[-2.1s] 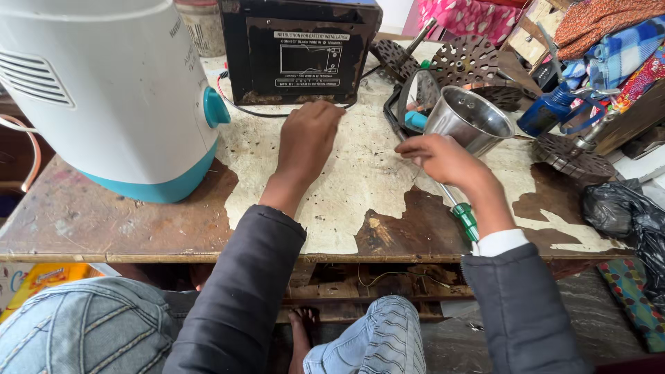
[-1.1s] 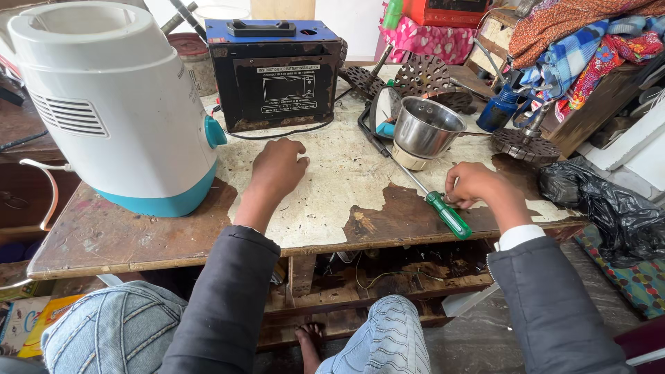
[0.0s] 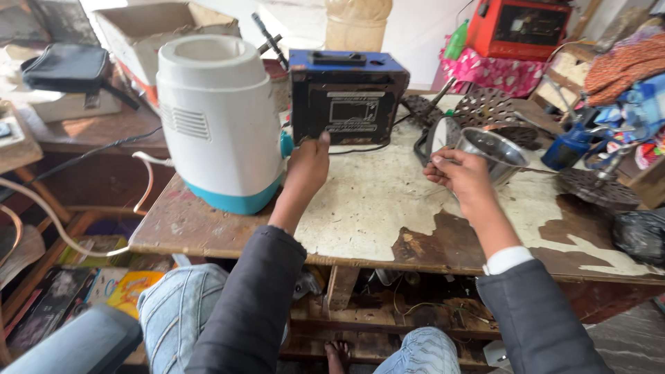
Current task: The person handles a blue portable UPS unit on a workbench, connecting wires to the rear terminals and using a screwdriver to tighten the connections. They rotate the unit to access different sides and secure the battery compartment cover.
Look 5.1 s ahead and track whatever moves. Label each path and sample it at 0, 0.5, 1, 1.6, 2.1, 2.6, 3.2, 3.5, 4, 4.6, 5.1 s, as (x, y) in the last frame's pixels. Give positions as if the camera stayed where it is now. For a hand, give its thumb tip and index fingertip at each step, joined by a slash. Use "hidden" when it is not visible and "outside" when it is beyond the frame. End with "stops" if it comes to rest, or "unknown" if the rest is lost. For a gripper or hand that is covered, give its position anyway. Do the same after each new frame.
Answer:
long green-handled screwdriver: (482, 223) (482, 223) (482, 223) (482, 223) (455, 199) (431, 168) (394, 158) (390, 158) (419, 160) (422, 172) (422, 172)
left hand: (326, 134)/(325, 149) (348, 166)/(328, 157) (372, 157)/(359, 155) (341, 131)/(336, 133) (337, 127)/(333, 134) (326, 120)/(328, 117) (323, 109)/(319, 84) (319, 107)/(314, 82) (303, 107)/(304, 99) (333, 118)/(332, 114) (353, 136)/(351, 138)
right hand: (434, 160)/(429, 156) (422, 176)/(410, 153) (421, 165)/(426, 149) (412, 153)/(408, 142) (430, 166)/(432, 165) (396, 131)/(391, 119) (342, 104)/(343, 99) (339, 104)/(339, 94) (384, 134)/(371, 124) (380, 168)/(382, 168) (412, 174)/(412, 162)

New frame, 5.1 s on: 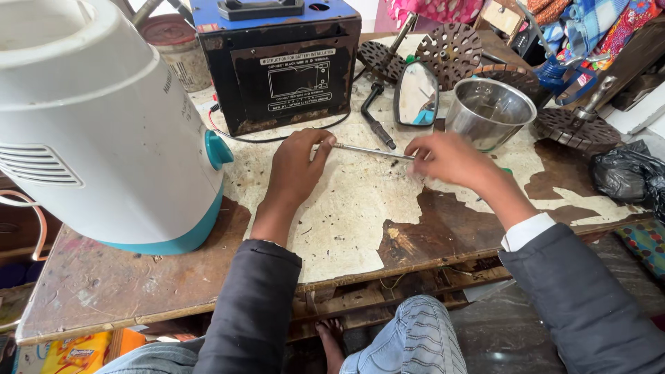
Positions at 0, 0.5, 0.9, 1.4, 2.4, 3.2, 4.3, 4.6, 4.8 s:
small dark screw: (394, 163) hidden hidden hidden (284, 21) (284, 18) outside outside outside
left hand: (333, 139)/(328, 138) (307, 125)/(305, 134) (298, 116)/(297, 123) (290, 112)/(290, 119) (293, 112)/(265, 70) (296, 113)/(266, 70) (318, 44)/(337, 53) (330, 37)/(339, 44) (333, 38)/(338, 42)
right hand: (411, 169)/(407, 152) (420, 147)/(401, 125) (383, 120)/(377, 119) (381, 111)/(377, 114) (319, 36)/(321, 41) (318, 30)/(319, 35) (333, 21)/(334, 31) (333, 16)/(336, 26) (333, 14)/(336, 25)

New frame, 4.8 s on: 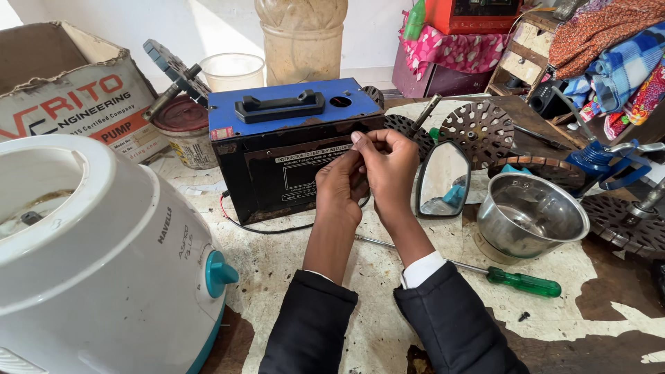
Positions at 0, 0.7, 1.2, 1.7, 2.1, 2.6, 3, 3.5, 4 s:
long green-handled screwdriver: (470, 267) (470, 267) (470, 267) (472, 265) (485, 261) (518, 266) (504, 268) (514, 237) (510, 233)
small dark screw: (354, 143) (360, 136) (363, 132) (362, 135) (360, 140) stops
left hand: (354, 148)/(359, 152) (350, 142)/(354, 141) (356, 134)/(359, 136) (358, 138)/(359, 138) (354, 143)/(356, 143) stops
right hand: (354, 134)/(359, 142) (356, 134)/(364, 145) (373, 139)/(372, 133) (393, 259)/(396, 244) (427, 232)/(420, 226) (418, 196)/(411, 186) (405, 191)/(400, 184) (410, 180)/(407, 177) (415, 185)/(405, 180)

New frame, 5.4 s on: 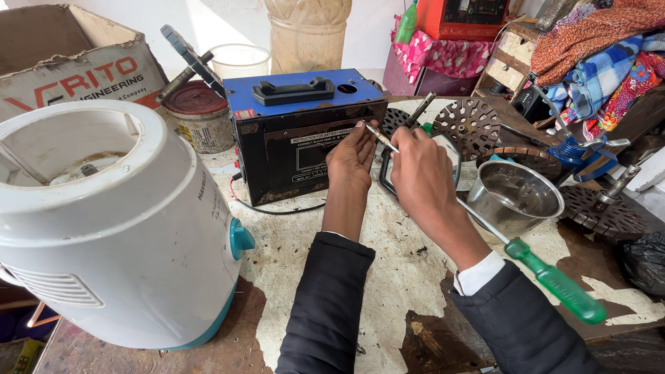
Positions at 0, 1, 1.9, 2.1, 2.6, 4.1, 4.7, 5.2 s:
long green-handled screwdriver: (483, 222) (477, 226) (379, 150) (377, 149) (464, 237) (594, 342) (583, 365) (578, 363)
left hand: (362, 122)/(364, 125) (356, 124)/(361, 126) (366, 126)/(376, 125) (363, 125)/(372, 125) (364, 128)/(375, 126) (538, 265)/(571, 262) (537, 287)/(562, 286) (527, 283)/(550, 280)
right hand: (396, 152)/(399, 146) (388, 150)/(385, 151) (389, 151)/(391, 136) (380, 157)/(397, 151) (485, 299)/(490, 272) outside outside outside

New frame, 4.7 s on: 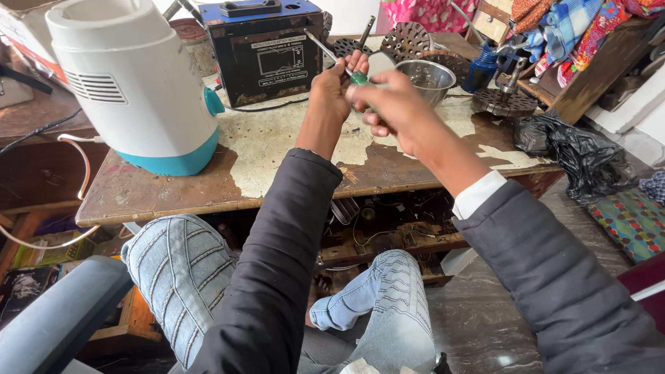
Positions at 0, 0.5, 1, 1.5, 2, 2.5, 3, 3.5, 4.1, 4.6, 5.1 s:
long green-handled screwdriver: (348, 72) (345, 69) (349, 75) (343, 81) (347, 84) (351, 81) (351, 77) (355, 70) (399, 51) (333, 98) (326, 82)
left hand: (340, 50)/(352, 49) (335, 49)/(348, 47) (336, 57)/(348, 54) (333, 56)/(306, 53) (311, 36)/(300, 28) (324, 50)/(312, 33) (323, 52)/(311, 34) (319, 48)/(311, 31) (278, 59)/(271, 54) (249, 51)/(252, 43) (244, 56)/(214, 30)
right hand: (360, 95)/(362, 92) (358, 93)/(364, 87) (361, 105)/(377, 79) (353, 103)/(361, 99) (358, 100)/(365, 84) (365, 98)/(370, 81) (377, 94)/(369, 74) (373, 86)/(370, 82) (383, 91)/(394, 84) (328, 88)/(332, 71) (287, 37)/(310, 18)

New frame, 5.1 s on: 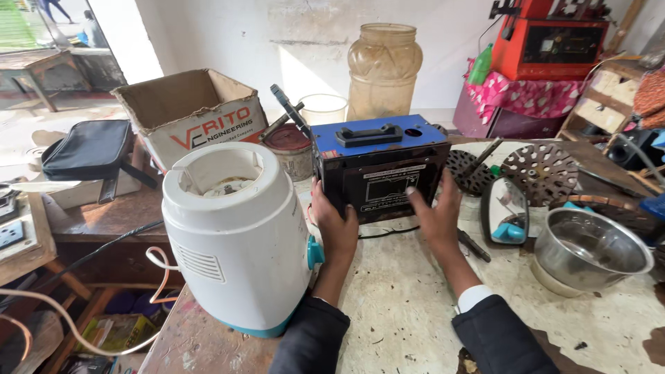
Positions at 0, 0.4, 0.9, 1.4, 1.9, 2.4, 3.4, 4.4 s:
blue and black portable UPS unit: (379, 169) (390, 166) (399, 156) (391, 162) (397, 166) (402, 171) (397, 178) (413, 171)
long green-handled screwdriver: (488, 272) (472, 216) stops
left hand: (349, 208)/(318, 178) (362, 202)/(327, 173) (368, 172)/(342, 164) (358, 176)/(351, 183) (354, 173)/(349, 191) (330, 173)/(355, 191) (361, 178)/(356, 174) (382, 203)/(342, 178)
right hand: (410, 190)/(445, 167) (422, 188)/(440, 173) (426, 154)/(440, 134) (409, 158)/(465, 129) (432, 136)/(429, 140) (434, 140)/(419, 135) (385, 183)/(413, 141) (456, 167)/(483, 132)

